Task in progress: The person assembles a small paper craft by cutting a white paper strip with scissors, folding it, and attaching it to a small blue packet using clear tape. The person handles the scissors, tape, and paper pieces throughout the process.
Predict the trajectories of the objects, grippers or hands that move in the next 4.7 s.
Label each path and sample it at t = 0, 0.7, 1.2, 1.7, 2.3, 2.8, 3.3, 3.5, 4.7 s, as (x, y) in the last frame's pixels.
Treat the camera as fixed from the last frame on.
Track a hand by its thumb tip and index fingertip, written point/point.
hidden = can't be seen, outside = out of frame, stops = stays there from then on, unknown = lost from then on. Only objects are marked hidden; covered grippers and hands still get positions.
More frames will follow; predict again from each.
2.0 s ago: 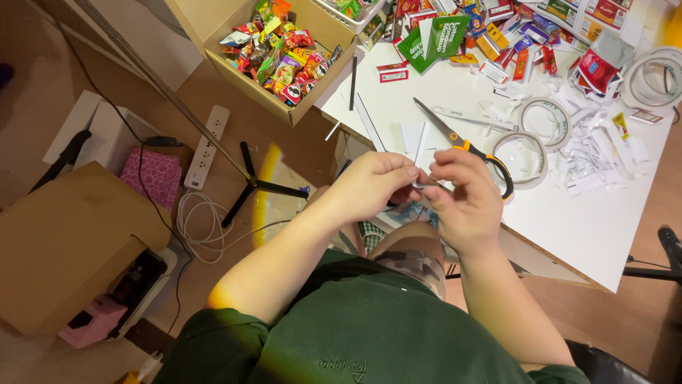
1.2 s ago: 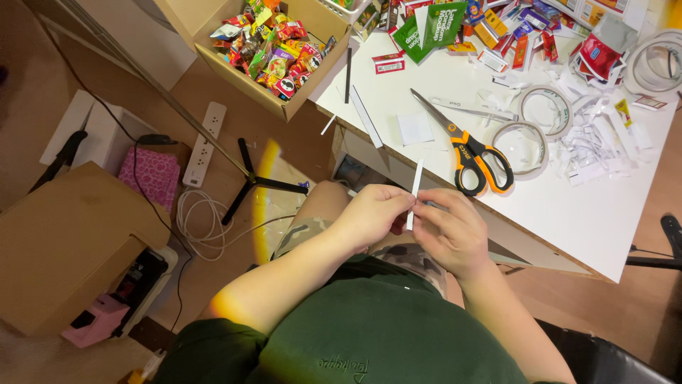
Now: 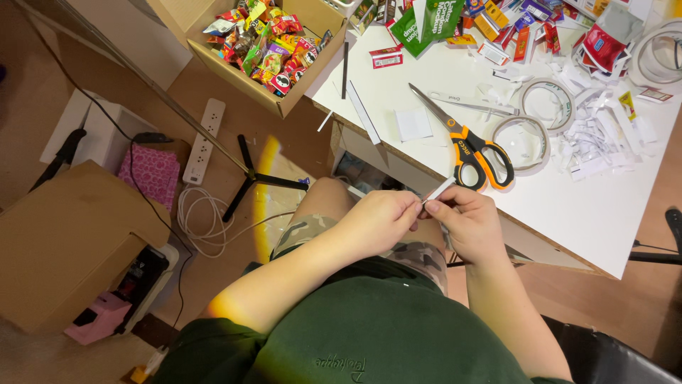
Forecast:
orange and black scissors: (464, 139) (464, 139) (464, 139) (457, 136) (450, 208) (441, 213) (448, 216) (449, 217) (452, 180)
narrow black and white paper strip: (435, 194) (446, 194) (447, 195) (423, 176) (424, 142) (430, 151) (441, 155) (442, 156) (415, 215)
left hand: (417, 204)/(419, 220) (421, 202)/(421, 204) (421, 208)/(421, 207) (398, 190)/(400, 190) (407, 154)/(409, 156) (411, 160)/(412, 163) (418, 164)/(421, 167) (422, 165)/(424, 167) (407, 216)/(403, 223)
right hand: (425, 204)/(429, 205) (438, 193)/(435, 205) (441, 196)/(437, 205) (474, 166)/(476, 141) (457, 239)/(447, 215) (444, 244)/(438, 214) (452, 245)/(442, 219) (452, 245)/(443, 222) (425, 219)/(444, 183)

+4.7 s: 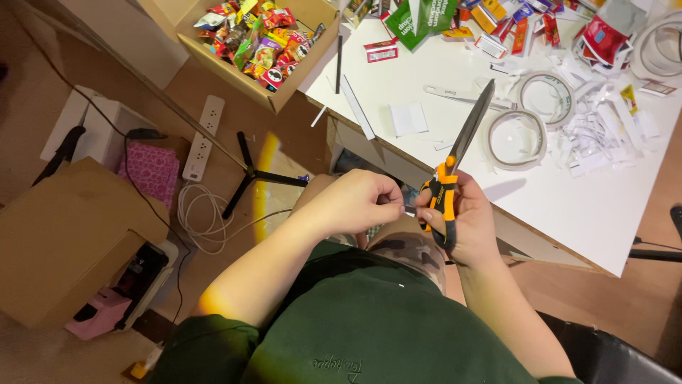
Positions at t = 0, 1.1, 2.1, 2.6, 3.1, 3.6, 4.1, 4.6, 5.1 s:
orange and black scissors: (448, 175) (439, 174) (392, 220) (393, 221) (394, 221) (398, 226) (389, 238) (388, 236) (404, 230)
narrow black and white paper strip: (409, 210) (380, 185) (378, 173) (377, 174) (380, 182) (363, 168) (352, 157) (357, 164) (365, 161)
left hand: (400, 212)/(396, 219) (372, 172)/(378, 173) (373, 163)/(374, 164) (372, 164)/(374, 164) (377, 171)/(378, 171) (367, 170)/(360, 170) (351, 163)/(346, 152) (357, 168)/(353, 163) (362, 168)/(360, 164)
right hand: (420, 215)/(440, 178) (408, 203)/(434, 175) (386, 265)/(377, 213) (385, 266)/(378, 218) (385, 262)/(379, 211) (414, 278)/(374, 222) (404, 284)/(371, 245) (397, 278)/(374, 251) (399, 269)/(391, 238)

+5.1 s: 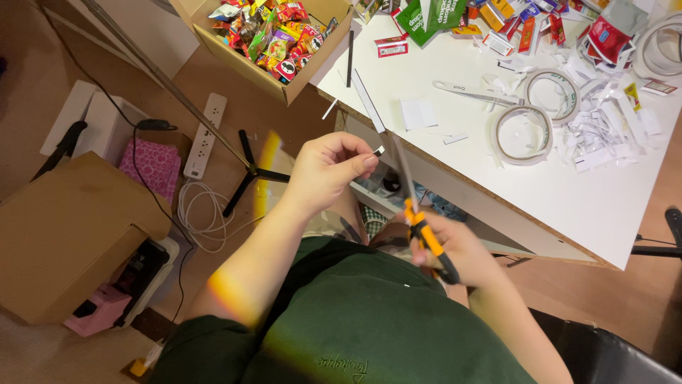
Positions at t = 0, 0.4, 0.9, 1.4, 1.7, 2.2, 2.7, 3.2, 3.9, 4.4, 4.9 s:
orange and black scissors: (417, 221) (483, 162) (476, 140) (482, 144) stops
narrow black and white paper strip: (378, 151) (409, 158) (424, 169) (427, 185) (424, 186) (423, 189) (424, 191) (427, 194) (424, 195) (422, 192) (419, 192)
left hand: (375, 159)/(373, 155) (405, 163)/(402, 158) (416, 176)/(416, 166) (400, 176)/(414, 173) (417, 192)/(420, 183) (417, 187)/(421, 185) (418, 193)/(423, 192) (422, 200)/(427, 198) (419, 202)/(427, 200) (418, 200)/(424, 199) (414, 199)/(421, 198)
right hand: (410, 260)/(401, 230) (484, 197)/(499, 164) (475, 163)/(483, 139) (433, 184)/(440, 176) (432, 184)/(439, 174) (426, 187)/(427, 183) (425, 195)/(427, 190) (431, 198)/(431, 197) (428, 200)/(429, 199) (425, 201)/(428, 198) (422, 198)/(423, 198)

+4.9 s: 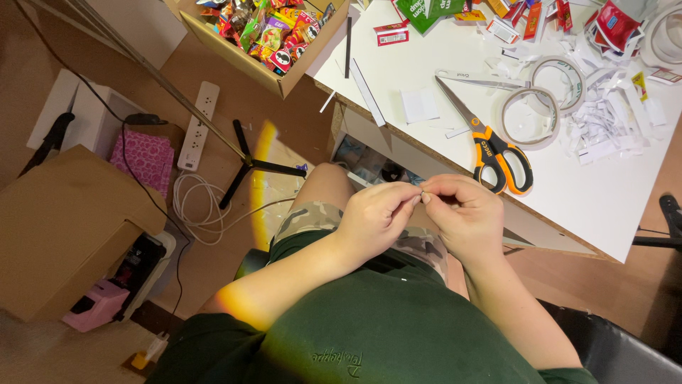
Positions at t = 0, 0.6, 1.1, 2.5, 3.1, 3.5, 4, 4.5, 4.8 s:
narrow black and white paper strip: (421, 189) (417, 185) (424, 188) (414, 191) (413, 209) (415, 207) (414, 218) (414, 209) (411, 204)
left hand: (416, 196)/(423, 195) (412, 186)/(418, 181) (420, 189)/(422, 187) (408, 200)/(410, 197) (405, 216)/(406, 215) (409, 208)/(409, 210) (408, 214)/(411, 216) (404, 215)/(408, 213) (405, 208)/(407, 208)
right hand: (423, 194)/(425, 194) (421, 184)/(423, 184) (425, 185)/(429, 195) (413, 193)/(416, 186) (420, 207)/(418, 205) (423, 205)/(419, 200) (417, 214)/(416, 211) (430, 207)/(425, 202) (415, 205)/(417, 202)

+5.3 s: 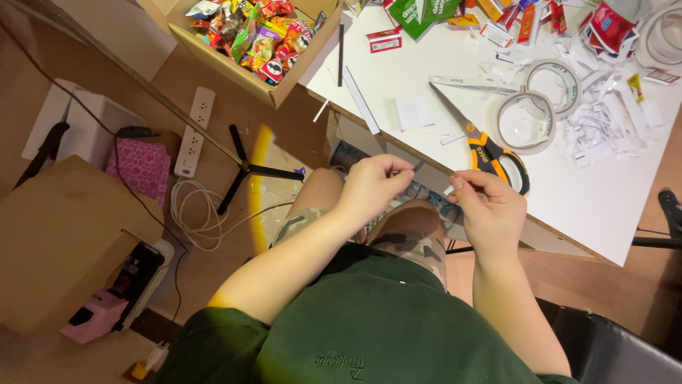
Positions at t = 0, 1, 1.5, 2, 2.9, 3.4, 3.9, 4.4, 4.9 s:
narrow black and white paper strip: (417, 167) (424, 180) (423, 206) (420, 213) (409, 234) (408, 236) (409, 240) (406, 238) (405, 229)
left hand: (410, 175)/(411, 171) (415, 183)/(416, 175) (417, 220)/(424, 198) (408, 227)/(412, 217) (403, 233)/(409, 229) (403, 236)/(413, 229) (399, 243)/(414, 236) (399, 242)/(406, 233) (399, 228)/(408, 222)
right hand: (458, 184)/(459, 177) (443, 186)/(442, 181) (431, 202)/(435, 196) (430, 212)/(431, 203) (411, 233)/(410, 232) (411, 231)/(411, 223) (411, 233)/(414, 228) (404, 239)/(406, 237) (406, 226)/(408, 225)

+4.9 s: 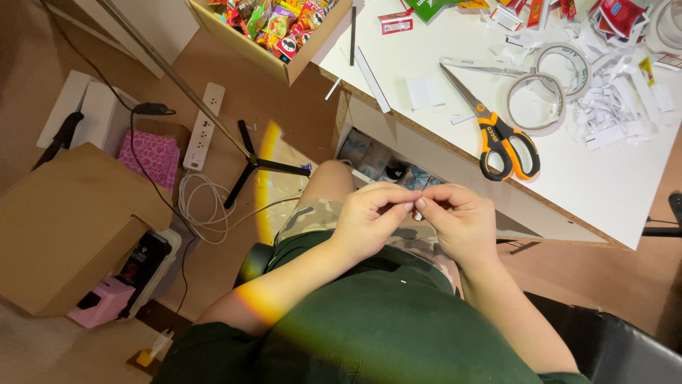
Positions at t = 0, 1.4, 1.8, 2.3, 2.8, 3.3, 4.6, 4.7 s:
narrow black and white paper strip: (416, 203) (418, 156) (416, 158) (393, 145) (405, 156) (409, 155) (415, 164) (409, 159)
left hand: (410, 201)/(418, 194) (413, 157)/(417, 141) (411, 158)/(412, 140) (377, 144)/(370, 134) (392, 159)/(391, 146) (400, 168)/(407, 140) (405, 169)/(407, 149) (400, 163)/(400, 145)
right hand: (416, 202)/(418, 201) (418, 163)/(421, 166) (419, 165)/(419, 166) (446, 152)/(449, 147) (415, 159)/(416, 155) (416, 162)/(411, 163) (431, 165)/(434, 170) (444, 162)/(444, 164)

